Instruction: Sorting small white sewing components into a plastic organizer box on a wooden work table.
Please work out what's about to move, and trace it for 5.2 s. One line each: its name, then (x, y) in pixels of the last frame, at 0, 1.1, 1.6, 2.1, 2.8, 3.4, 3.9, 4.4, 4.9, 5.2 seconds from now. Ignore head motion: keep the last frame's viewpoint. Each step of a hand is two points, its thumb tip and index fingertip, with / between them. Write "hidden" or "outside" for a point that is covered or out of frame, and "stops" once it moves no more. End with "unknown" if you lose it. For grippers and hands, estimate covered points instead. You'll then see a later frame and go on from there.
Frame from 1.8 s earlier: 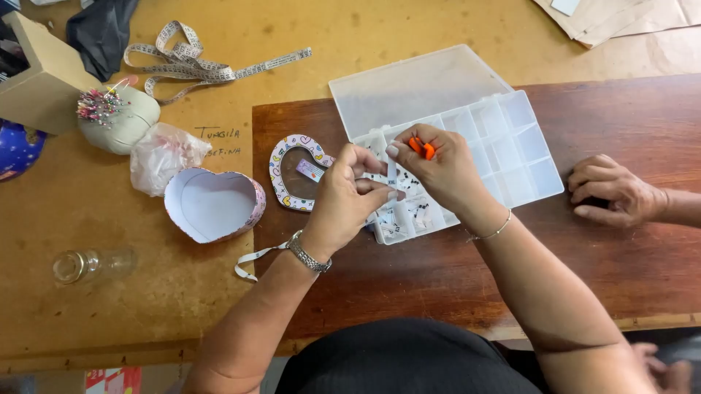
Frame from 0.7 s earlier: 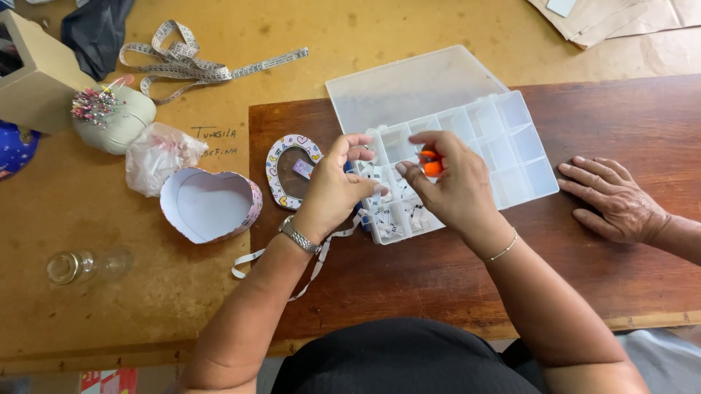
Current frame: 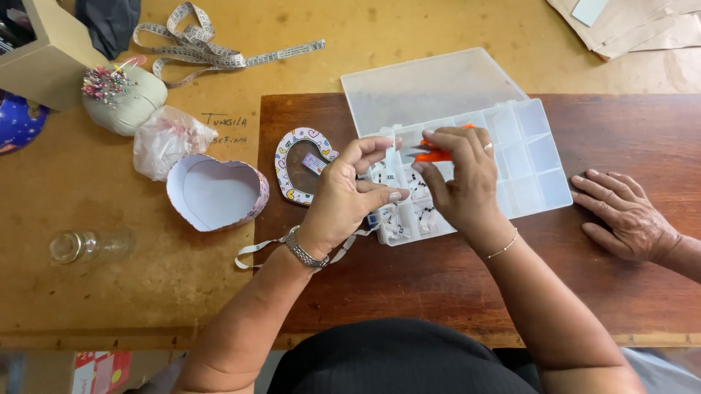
orange thread snips: (435, 152) (439, 149) (435, 157) (421, 171) (428, 179) (439, 162) (421, 170) (433, 186) (433, 168) (442, 163)
white size label ribbon: (391, 181) (401, 181) (398, 199) (395, 195) (389, 196) (395, 197) (397, 194) (396, 198) (399, 188) (392, 194)
left hand: (401, 197)/(389, 141) (399, 194)/(381, 158) (403, 215)/(401, 186) (403, 208)/(393, 150) (393, 191)/(383, 131) (402, 207)/(397, 153) (404, 211)/(391, 153) (395, 195)/(388, 131) (401, 215)/(400, 201) (397, 208)/(393, 154)
right hand: (414, 159)/(426, 132) (412, 150)/(408, 154) (398, 155)/(402, 158) (401, 180)/(407, 151) (405, 179)/(401, 174) (419, 167)/(432, 142) (404, 175)/(409, 159) (401, 194)/(403, 183) (404, 168)/(401, 169) (428, 164)/(434, 137)

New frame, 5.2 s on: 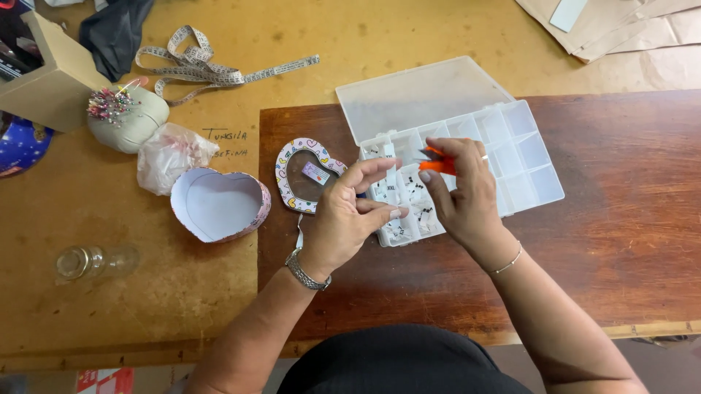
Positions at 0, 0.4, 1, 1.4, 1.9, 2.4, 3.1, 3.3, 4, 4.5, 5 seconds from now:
orange thread snips: (438, 163) (419, 173) (438, 185) (424, 182) (433, 172) (426, 171) (428, 179) (429, 166) (421, 182) (422, 176) (439, 170)
white size label ribbon: (392, 195) (398, 198) (389, 208) (397, 201) (389, 201) (391, 207) (402, 199) (400, 202) (399, 206) (402, 199) (382, 206)
left hand: (397, 209)/(391, 157) (407, 215)/(395, 159) (393, 206)/(378, 150) (393, 198)/(382, 150) (400, 213)/(391, 160) (399, 210)/(386, 156) (398, 199)/(389, 158) (408, 223)/(404, 200) (406, 225)/(394, 165) (406, 215)/(398, 158) (389, 195)/(376, 145)
right hand: (425, 165)/(429, 139) (404, 181)/(404, 160) (410, 188)/(412, 182) (398, 187)/(395, 190) (419, 178)/(426, 153) (410, 178)/(417, 155) (399, 183)/(397, 187) (396, 166)/(397, 172) (401, 190)/(407, 164) (407, 179)/(413, 160) (422, 172)/(431, 151)

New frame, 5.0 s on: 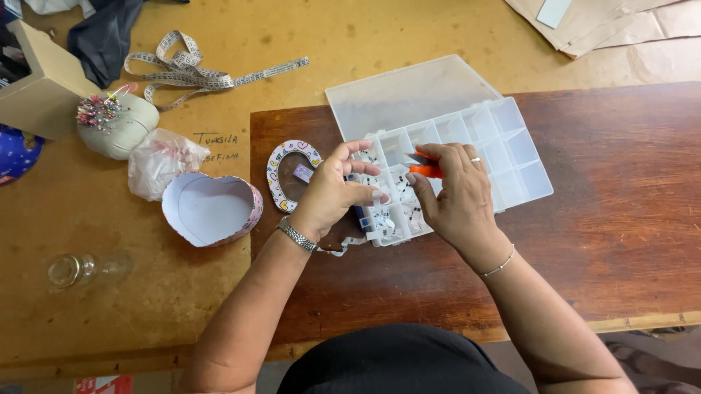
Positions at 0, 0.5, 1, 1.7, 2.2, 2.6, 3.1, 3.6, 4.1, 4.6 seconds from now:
orange thread snips: (428, 167) (420, 172) (415, 178) (413, 180) (408, 181) (420, 173) (430, 182) (413, 156) (406, 176) (420, 165)
white size label ribbon: (373, 206) (386, 190) (377, 200) (384, 204) (387, 205) (383, 213) (384, 204) (389, 198) (385, 200) (383, 202)
left hand: (380, 194)/(366, 145) (386, 209)/(370, 182) (385, 214)/(375, 161) (389, 222)/(374, 155) (393, 225)/(377, 160) (391, 219)/(374, 153) (391, 200)/(370, 139) (397, 218)/(393, 175) (393, 218)/(376, 159) (389, 211)/(373, 159)
right hand: (411, 170)/(419, 149) (386, 175)/(382, 174) (401, 187)/(407, 160) (400, 185)/(403, 158) (395, 187)/(399, 159) (403, 177)/(410, 150) (401, 183)/(403, 184) (401, 163)/(396, 135) (390, 183)/(393, 153) (403, 169)/(411, 145)

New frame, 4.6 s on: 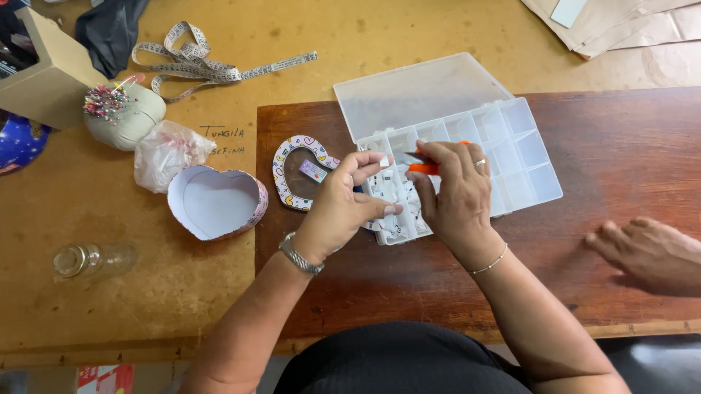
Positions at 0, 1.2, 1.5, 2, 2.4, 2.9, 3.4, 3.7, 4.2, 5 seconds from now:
orange thread snips: (427, 165) (465, 171) (410, 234) (410, 261) (436, 234) (407, 203) (435, 177) (435, 177) (416, 148) (430, 170)
white size label ribbon: (389, 201) (382, 205) (378, 225) (374, 259) (374, 251) (388, 226) (377, 209) (375, 206) (387, 193) (378, 203)
left hand: (394, 211)/(380, 157) (311, 262)/(311, 236) (371, 256)/(356, 217) (375, 278)/(370, 282) (380, 262)/(381, 219) (392, 232)/(388, 177) (385, 188)/(381, 146) (383, 184)/(376, 134) (391, 205)/(391, 158) (383, 187)/(376, 139)
right hand: (410, 168)/(419, 144) (435, 162)/(443, 176) (376, 233)/(382, 239) (373, 256)/(379, 260) (418, 239)/(432, 204) (393, 205)/(396, 178) (420, 179)/(428, 154) (410, 175)/(409, 173) (405, 152)/(407, 126) (407, 175)/(422, 152)

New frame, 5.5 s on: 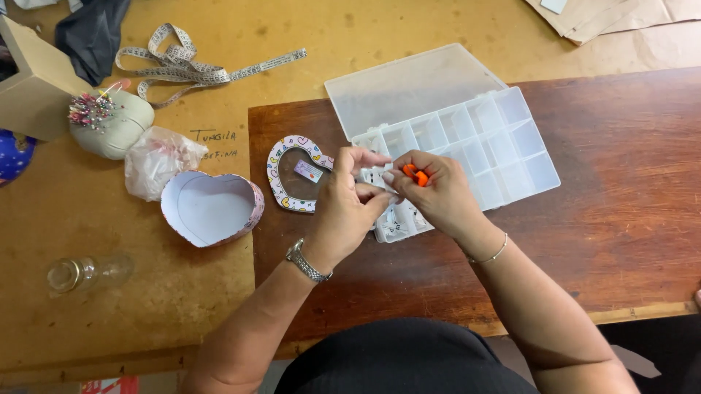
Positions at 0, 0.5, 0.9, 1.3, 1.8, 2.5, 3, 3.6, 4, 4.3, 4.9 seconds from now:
orange thread snips: (416, 175) (425, 175) (417, 179) (442, 179) (422, 173) (412, 182) (427, 188) (430, 170) (411, 183) (417, 176) (420, 170)
white size label ribbon: (392, 197) (389, 199) (385, 205) (376, 205) (391, 207) (387, 204) (380, 202) (387, 213) (390, 206) (388, 200) (374, 195)
left hand: (389, 194)/(376, 156) (394, 209)/(385, 160) (389, 203)/(378, 151) (383, 189)/(366, 137) (393, 222)/(385, 195) (395, 206)/(385, 159) (386, 197)/(375, 147) (393, 217)/(390, 173) (396, 212)/(388, 163) (393, 203)/(384, 148) (379, 192)/(368, 145)
right hand: (395, 176)/(389, 177) (408, 184)/(417, 156) (399, 184)/(410, 160) (413, 185)/(430, 159) (390, 172)/(391, 173) (396, 191)/(398, 168) (405, 192)/(409, 172) (416, 172)/(424, 146) (396, 193)/(396, 170) (398, 183)/(407, 157) (404, 175)/(415, 154)

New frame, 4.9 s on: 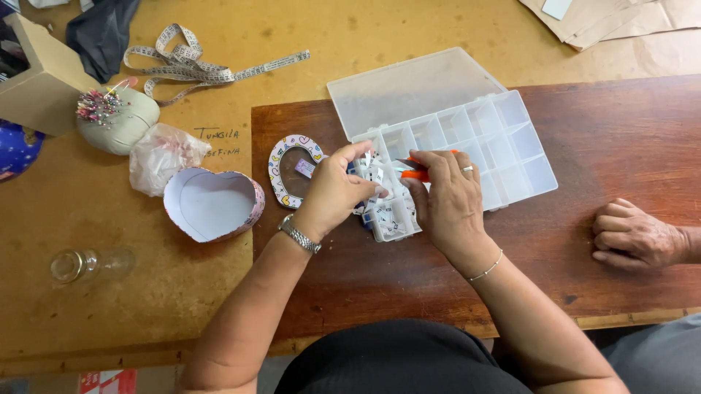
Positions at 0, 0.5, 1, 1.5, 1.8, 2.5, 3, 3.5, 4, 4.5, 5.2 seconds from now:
orange thread snips: (419, 171) (424, 186) (433, 167) (413, 179) (425, 181) (428, 172) (419, 186) (436, 191) (423, 169) (414, 187) (439, 182)
white size label ribbon: (375, 195) (395, 201) (387, 200) (389, 208) (375, 185) (395, 203) (394, 208) (399, 202) (392, 209) (396, 210) (384, 198)
left hand: (379, 192)/(369, 146) (390, 200)/(382, 148) (398, 213)/(390, 164) (397, 213)/(382, 162) (383, 179)/(369, 136) (398, 216)/(384, 184) (404, 216)/(390, 160) (398, 216)/(381, 163) (402, 220)/(399, 191) (403, 218)/(394, 170) (389, 192)/(371, 132)
right hand: (403, 175)/(415, 155) (397, 189)/(392, 189) (420, 170)/(425, 143) (397, 186)/(400, 165) (410, 185)/(417, 162) (391, 171)/(389, 174) (406, 191)/(411, 164) (408, 192)/(408, 186) (402, 174)/(404, 146) (398, 196)/(396, 171) (410, 184)/(411, 179)

